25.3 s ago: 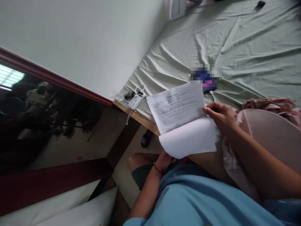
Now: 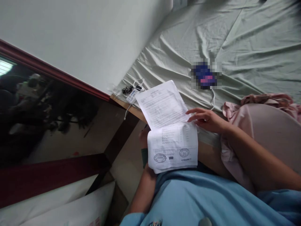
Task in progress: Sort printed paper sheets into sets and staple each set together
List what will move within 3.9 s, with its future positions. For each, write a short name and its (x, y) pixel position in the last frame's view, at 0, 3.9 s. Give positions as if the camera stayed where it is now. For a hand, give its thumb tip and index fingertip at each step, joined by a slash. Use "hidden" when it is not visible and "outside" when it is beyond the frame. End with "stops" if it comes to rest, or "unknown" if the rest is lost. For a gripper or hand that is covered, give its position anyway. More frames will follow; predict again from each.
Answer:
stack of printed paper sheets: (168, 127) (182, 126)
right hand: (195, 122)/(188, 123) (197, 113)/(192, 100)

